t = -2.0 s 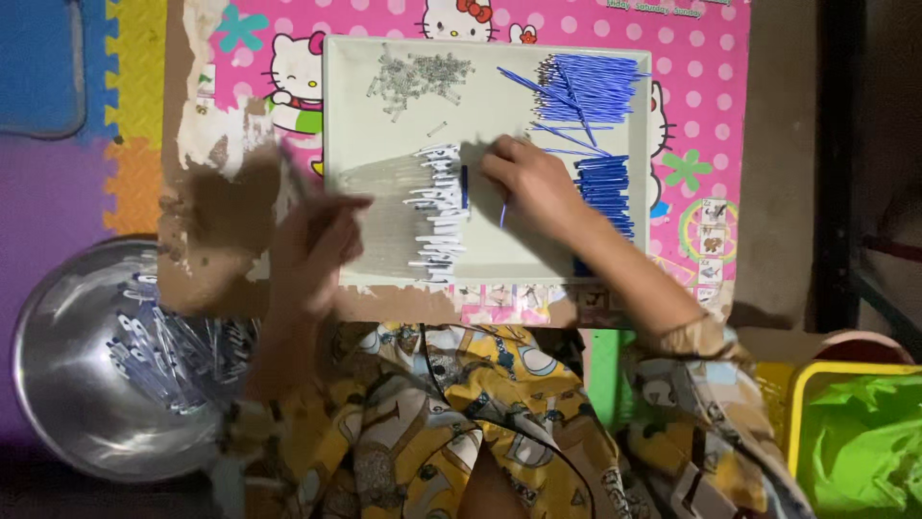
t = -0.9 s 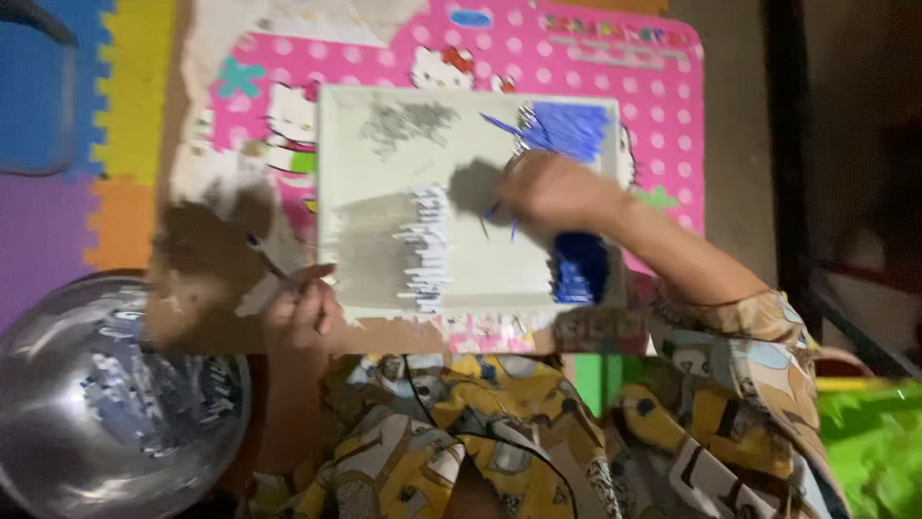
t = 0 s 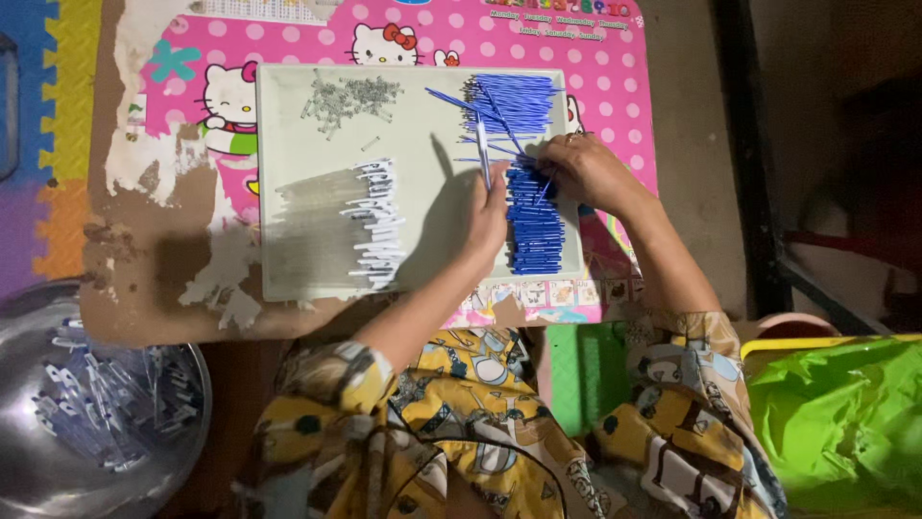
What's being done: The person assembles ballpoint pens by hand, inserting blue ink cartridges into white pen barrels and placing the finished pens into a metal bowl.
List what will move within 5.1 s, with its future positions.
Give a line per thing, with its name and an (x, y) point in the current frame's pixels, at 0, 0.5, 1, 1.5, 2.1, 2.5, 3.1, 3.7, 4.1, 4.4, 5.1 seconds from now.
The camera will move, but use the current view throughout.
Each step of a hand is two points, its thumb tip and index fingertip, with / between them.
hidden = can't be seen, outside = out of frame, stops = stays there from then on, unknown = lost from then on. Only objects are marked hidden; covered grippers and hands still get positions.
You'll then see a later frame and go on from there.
clear pen barrel with white clip: (486, 163) (490, 155) (408, 308) (392, 328) (392, 317) (410, 296) (350, 338) (384, 335) (385, 340) (378, 317) (426, 319)
thin blue ink refill: (552, 173) (572, 173) (603, 173) (506, 301) (477, 300) (438, 315) (465, 341) (461, 333) (484, 358) (477, 337) (560, 191)
blue pen plunger: (480, 118) (496, 110) (415, 237) (400, 252) (401, 258) (427, 253) (352, 264) (386, 286) (390, 284) (386, 264) (511, 190)
left hand: (496, 180)/(508, 170) (498, 172)/(510, 159) (399, 304)/(430, 288) (382, 322)/(422, 289) (378, 321)/(399, 286) (391, 325)/(397, 302) (342, 349)/(368, 308) (378, 363)/(375, 320) (389, 371)/(381, 324) (375, 340)/(380, 300) (414, 335)/(439, 318)
right hand: (550, 172)/(540, 169) (538, 163)/(532, 161) (588, 185)/(558, 159) (482, 318)/(503, 309) (443, 310)/(442, 297) (381, 328)/(397, 291) (395, 344)/(425, 336) (387, 344)/(414, 337) (418, 345)/(435, 342) (460, 311)/(428, 296) (537, 157)/(514, 171)

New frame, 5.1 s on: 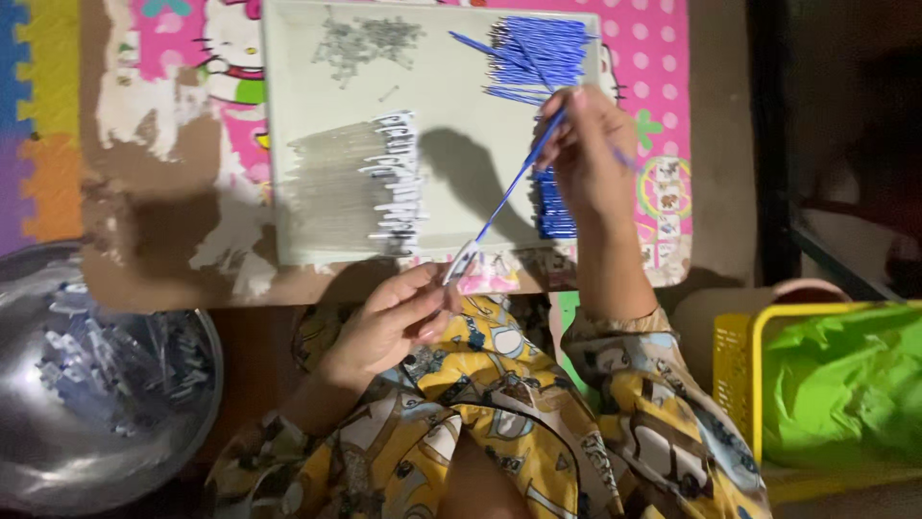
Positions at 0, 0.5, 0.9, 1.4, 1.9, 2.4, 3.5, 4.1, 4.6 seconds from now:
clear pen barrel with white clip: (449, 278) (477, 242) (434, 257) (409, 247) (423, 236) (420, 219) (397, 221) stops
thin blue ink refill: (602, 137) (640, 196) (636, 243) (618, 180) (584, 259) (601, 188) (505, 52) (615, 126) (576, 62)
blue pen plunger: (547, 136) (591, 185) (577, 229) (574, 155) hidden hidden hidden hidden hidden
thin blue ink refill: (500, 206) (541, 219) (506, 232) (506, 232) (495, 234) (546, 175) (479, 19) (552, 118) hidden
left hand: (438, 294)/(463, 277) (485, 261)/(485, 228) (448, 260)/(444, 255) (431, 249)/(433, 247) (453, 249)/(456, 241) (441, 233)/(451, 219) (396, 235)/(422, 215) (402, 238)/(429, 217) (401, 239)/(429, 220)
right hand: (581, 97)/(551, 115) (622, 166)/(601, 167) (594, 231)/(591, 219) (591, 163)/(593, 146) (532, 244)/(526, 233) (561, 169)/(558, 171) (502, 37)/(493, 32) (546, 113)/(554, 113) (551, 47)/(549, 42)

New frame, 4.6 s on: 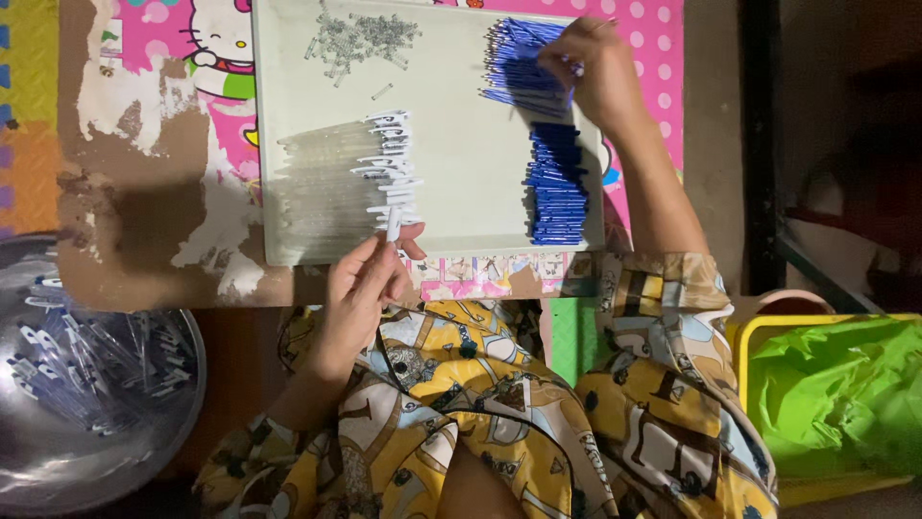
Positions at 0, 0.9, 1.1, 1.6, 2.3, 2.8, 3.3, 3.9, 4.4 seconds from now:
clear pen barrel with white clip: (392, 232) (401, 236) (400, 236) (400, 239) (402, 238) (402, 235) (394, 236) (398, 236) (369, 261)
thin blue ink refill: (572, 72) (535, 115) (526, 127) (561, 120) (578, 138) (573, 105) (558, 110) (456, 104) (411, 55)
left hand: (391, 249)/(420, 230) (399, 254)/(427, 234) (398, 254)/(425, 233) (398, 253)/(426, 236) (399, 254)/(427, 234) (400, 252)/(427, 233) (393, 252)/(422, 233) (394, 256)/(421, 230) (362, 263)/(379, 215)
right hand: (548, 56)/(546, 51) (506, 105)/(526, 101) (515, 113)/(515, 104) (540, 97)/(542, 89) (556, 125)/(563, 109) (564, 89)/(559, 75) (535, 84)/(539, 68) (439, 91)/(434, 88) (393, 48)/(391, 41)

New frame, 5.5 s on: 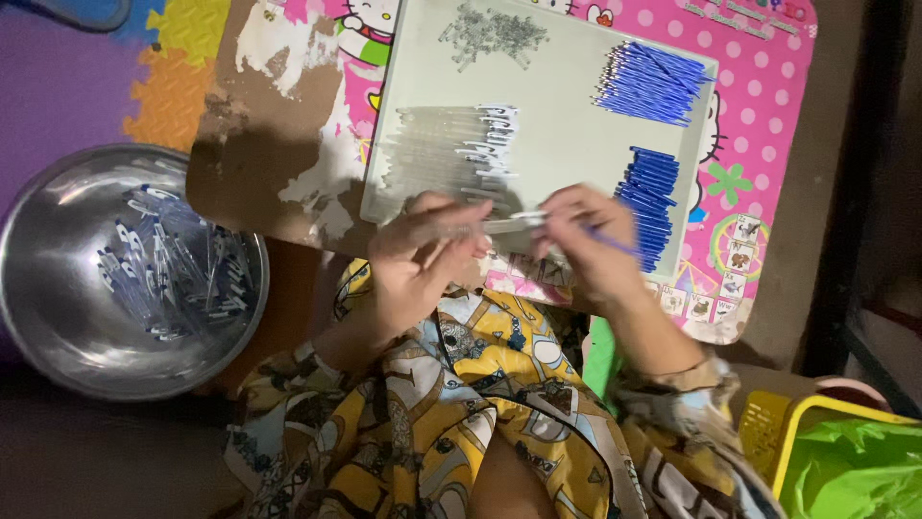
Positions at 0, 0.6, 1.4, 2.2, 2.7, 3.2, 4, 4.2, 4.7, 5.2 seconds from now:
clear pen barrel with white clip: (483, 226) (446, 189) (413, 160) hidden hidden hidden hidden hidden hidden hidden
thin blue ink refill: (591, 234) (572, 239) (536, 172) (534, 147) (523, 180) (488, 239) (594, 231) (623, 229) (658, 280) (632, 298)
clear pen barrel with white clip: hidden hidden hidden hidden hidden hidden hidden (51, 205) (478, 229) (530, 265)
blue pen plunger: hidden hidden hidden hidden hidden hidden hidden hidden (496, 154) (564, 202)
left hand: (471, 247)/(474, 219) (435, 182)/(441, 173) (394, 162)/(386, 151) (370, 142)/(358, 84) (380, 136)/(365, 83) (49, 227)/(5, 228) (221, 250)/(192, 241) (73, 216)/(62, 199) (463, 247)/(502, 218) (519, 285)/(558, 257)
right hand: (552, 220)/(545, 211) (539, 222)/(529, 220) (481, 153)/(475, 131) (521, 118)/(523, 86) (505, 157)/(521, 109) (449, 236)/(446, 199) (576, 243)/(553, 190) (697, 249)/(635, 241) (608, 287)/(644, 283) (560, 283)/(594, 285)

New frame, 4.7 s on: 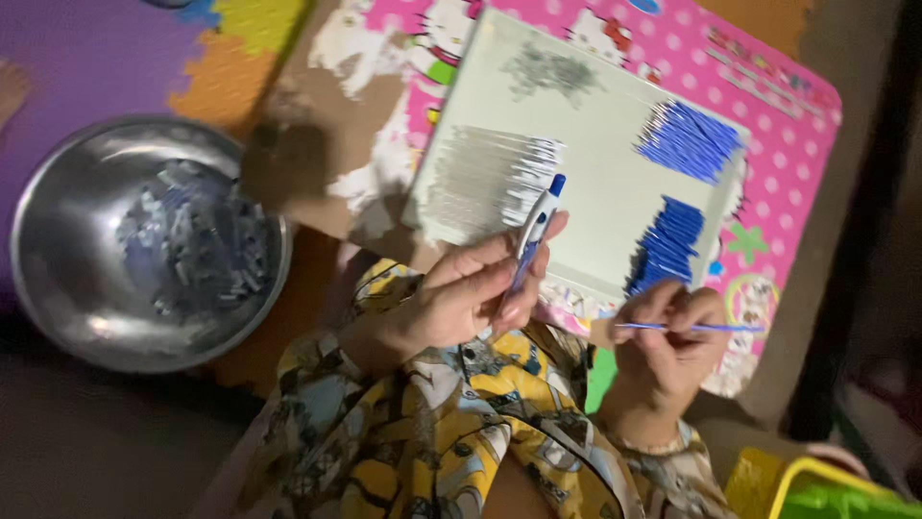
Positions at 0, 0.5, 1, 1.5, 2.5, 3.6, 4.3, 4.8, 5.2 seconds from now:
thin blue ink refill: (689, 327) (666, 340) (665, 316) (710, 347) (793, 295) (595, 302) (635, 313) (653, 304) (752, 182)
clear pen barrel with white clip: (527, 252) (556, 297) (567, 301) (557, 281) (529, 292) (544, 235) (486, 145) (545, 246) (526, 63)
blue pen plunger: (558, 185) (612, 239) (613, 257) (606, 238) (767, 214) hidden hidden hidden hidden
thin blue ink refill: hidden hidden hidden hidden hidden hidden (590, 266) (599, 258) (715, 127)
left hand: (510, 268)/(552, 246) (558, 312)/(598, 290) (559, 335)/(582, 285) (547, 306)/(578, 270) (535, 302)/(568, 291) (580, 244)/(590, 240) (510, 150)/(530, 147) (547, 239)/(563, 239) (538, 79)/(534, 64)
right hand: (639, 327)/(672, 328) (598, 316)/(630, 323) (596, 306)/(627, 310) (679, 314)/(653, 281) (773, 240)/(779, 223) (564, 280)/(553, 264) (600, 284)/(601, 274) (625, 267)/(627, 265) (743, 155)/(739, 144)

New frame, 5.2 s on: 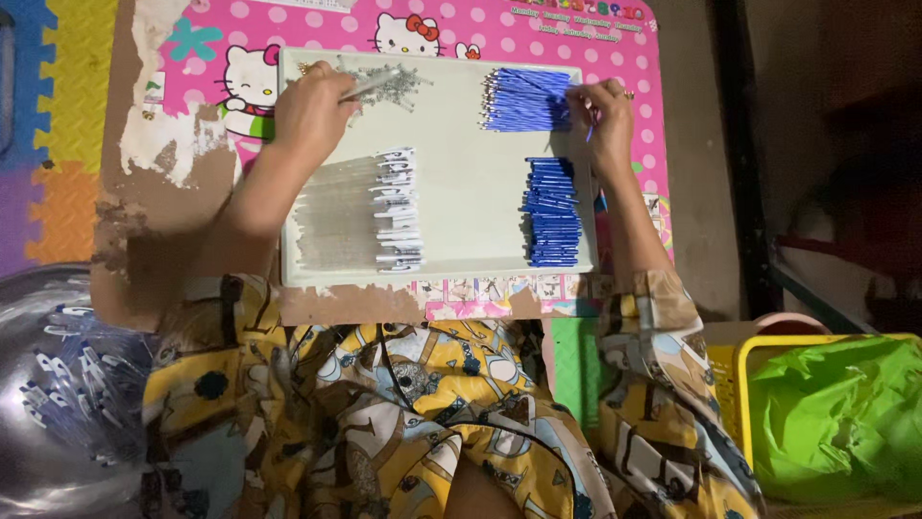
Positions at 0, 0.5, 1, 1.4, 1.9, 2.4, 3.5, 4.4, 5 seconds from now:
thin blue ink refill: (592, 123) (549, 154) (432, 214) (456, 229) (582, 278) (512, 248) (542, 298) (545, 281) (534, 236)
clear pen barrel with white clip: (353, 91) (373, 116) (348, 213) hidden hidden hidden hidden hidden hidden
clear pen barrel with white clip: hidden hidden hidden hidden hidden (457, 254) (447, 290) (469, 294) (469, 276)
blue pen plunger: hidden hidden hidden hidden hidden (512, 214) (447, 231) (480, 248) (487, 236)
left hand: (362, 105)/(352, 92) (374, 119)/(375, 116) outside (152, 365)/(124, 377) outside (419, 303)/(419, 265) (440, 307)/(467, 258) (467, 335)/(472, 285) (451, 306)/(475, 293)
right hand: (575, 102)/(566, 94) (504, 130)/(498, 110) (399, 214)/(385, 195) (414, 227)/(411, 200) (579, 248)/(533, 252) (478, 244)/(471, 234) (476, 302)/(508, 299) (480, 298)/(508, 292) (492, 232)/(482, 221)

